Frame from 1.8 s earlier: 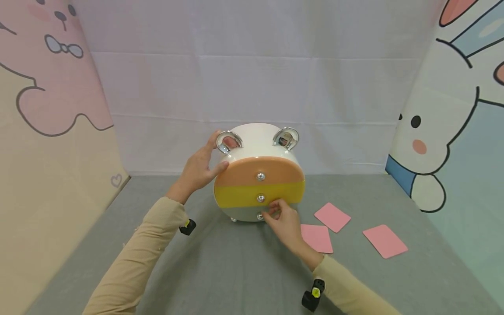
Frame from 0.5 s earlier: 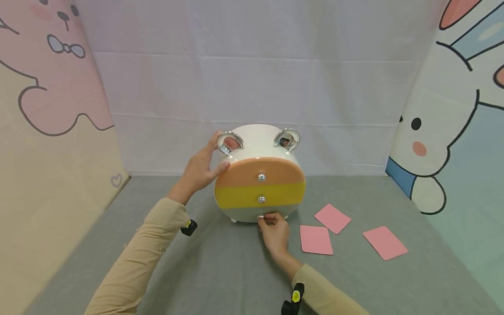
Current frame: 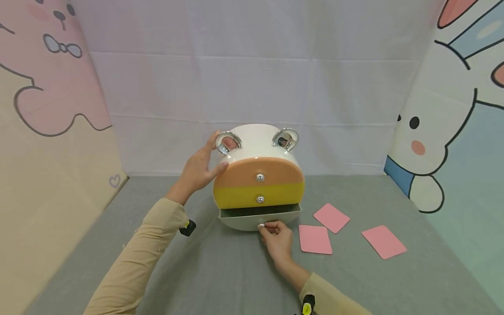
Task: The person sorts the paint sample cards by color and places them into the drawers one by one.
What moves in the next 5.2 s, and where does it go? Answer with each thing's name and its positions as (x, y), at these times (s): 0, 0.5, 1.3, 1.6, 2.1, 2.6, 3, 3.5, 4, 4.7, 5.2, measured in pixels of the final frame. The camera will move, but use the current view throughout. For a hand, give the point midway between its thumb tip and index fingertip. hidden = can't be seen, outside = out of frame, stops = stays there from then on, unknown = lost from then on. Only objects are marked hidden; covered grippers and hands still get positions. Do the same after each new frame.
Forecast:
gray-green drawer with silver knob: (260, 220) (261, 231) (262, 241) stops
pink paint sample card: (315, 240) (315, 240) (315, 240) (315, 240) (315, 240) (315, 240) (315, 240) (316, 239) (319, 235) (318, 212) (287, 220)
right hand: (260, 227) (262, 238) (262, 247) (263, 248) (267, 251) (300, 248) (318, 238) (319, 239) (324, 238) (321, 216) (291, 220)

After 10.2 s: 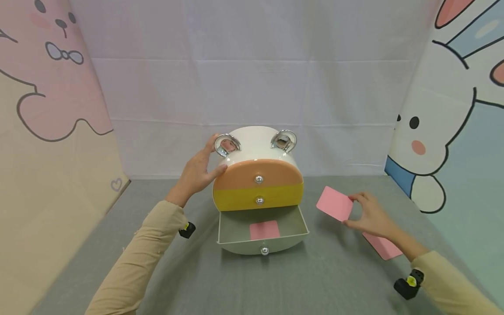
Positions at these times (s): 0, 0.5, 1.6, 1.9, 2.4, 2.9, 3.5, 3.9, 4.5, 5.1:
pink paint sample card: hidden (320, 204) (336, 246) (336, 246) (336, 246) (337, 237) (326, 215) (303, 213) (282, 217) (262, 229)

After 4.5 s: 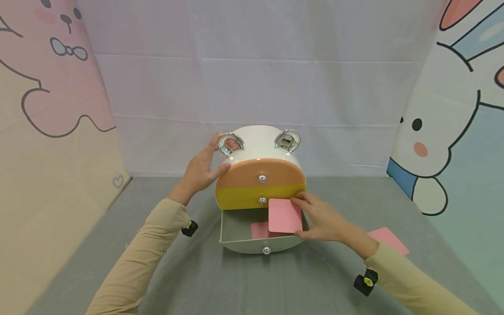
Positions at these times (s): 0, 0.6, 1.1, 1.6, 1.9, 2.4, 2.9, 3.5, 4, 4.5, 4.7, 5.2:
pink paint sample card: (285, 216) (264, 229) stops
pink paint sample card: (388, 241) (388, 241) (388, 241) (388, 241) (388, 241) (388, 241) (385, 242) (380, 242) (375, 236) (355, 215) (342, 209) (311, 206)
right hand: (291, 216) (287, 219) (316, 215) (368, 229) (389, 242) (396, 255) (394, 255) (390, 247) (392, 231) (366, 206) (355, 199) (323, 195)

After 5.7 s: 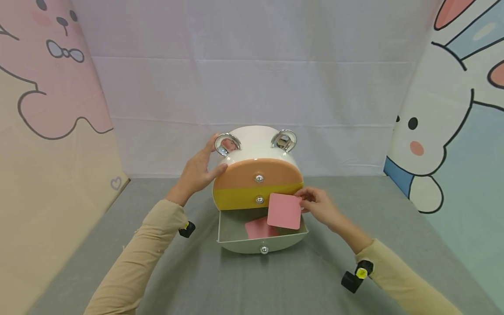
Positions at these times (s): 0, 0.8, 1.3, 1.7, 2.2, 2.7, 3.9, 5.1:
gray-green drawer with silver knob: (262, 242) (262, 242) (262, 242) (262, 242) (262, 242) (262, 242) (260, 229) (257, 215)
pink paint sample card: (259, 229) (259, 229) (259, 229) (259, 229) (259, 229) (259, 229) (249, 216) hidden
pink paint sample card: (284, 211) (271, 223) (272, 224) (267, 227) (267, 227) (267, 227) (266, 216) hidden
right hand: (296, 200) (281, 214) (284, 212) (298, 206) (301, 236) (270, 252) (262, 235) (259, 218)

